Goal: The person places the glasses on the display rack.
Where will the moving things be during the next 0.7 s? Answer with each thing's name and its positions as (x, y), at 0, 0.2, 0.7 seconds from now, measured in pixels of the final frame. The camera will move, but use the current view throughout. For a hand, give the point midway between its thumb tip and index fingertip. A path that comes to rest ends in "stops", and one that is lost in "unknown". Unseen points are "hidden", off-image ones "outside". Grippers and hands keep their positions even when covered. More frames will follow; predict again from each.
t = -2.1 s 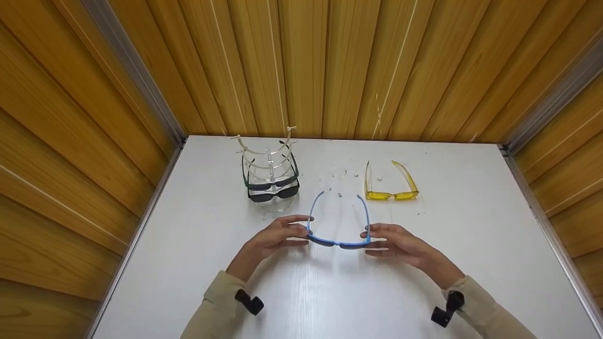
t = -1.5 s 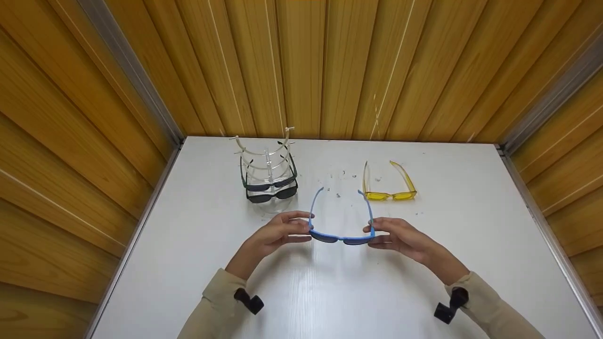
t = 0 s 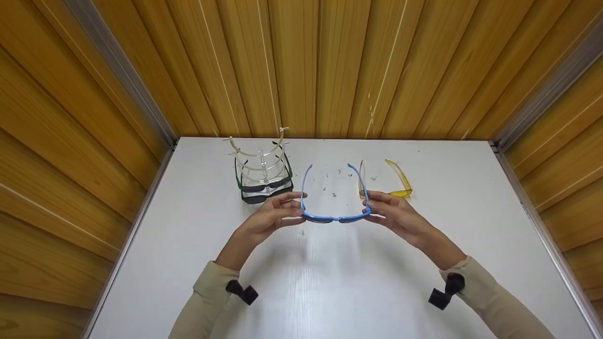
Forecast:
blue-framed sunglasses: (336, 218) (333, 217) (323, 220)
left hand: (309, 208) (306, 207) (294, 211)
right hand: (369, 203) (367, 200) (356, 198)

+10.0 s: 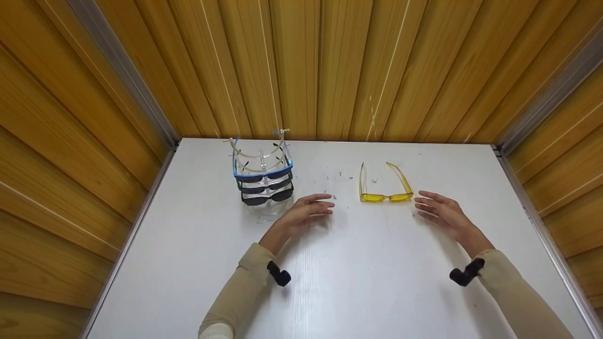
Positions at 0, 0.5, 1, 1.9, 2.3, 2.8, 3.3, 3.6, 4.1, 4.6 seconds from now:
yellow glasses: (386, 197) (386, 197) (386, 197) (384, 197) (379, 202) (375, 211) (368, 217) (363, 219) (359, 223) (354, 222)
left hand: (334, 206) (346, 195) (357, 190) (364, 191) (358, 193) (354, 202) (345, 206) (340, 208) (334, 209) (330, 209)
right hand: (425, 199) (432, 195) (422, 190) (417, 191) (411, 193) (406, 200) (399, 208) (395, 209) (393, 211) (390, 210)

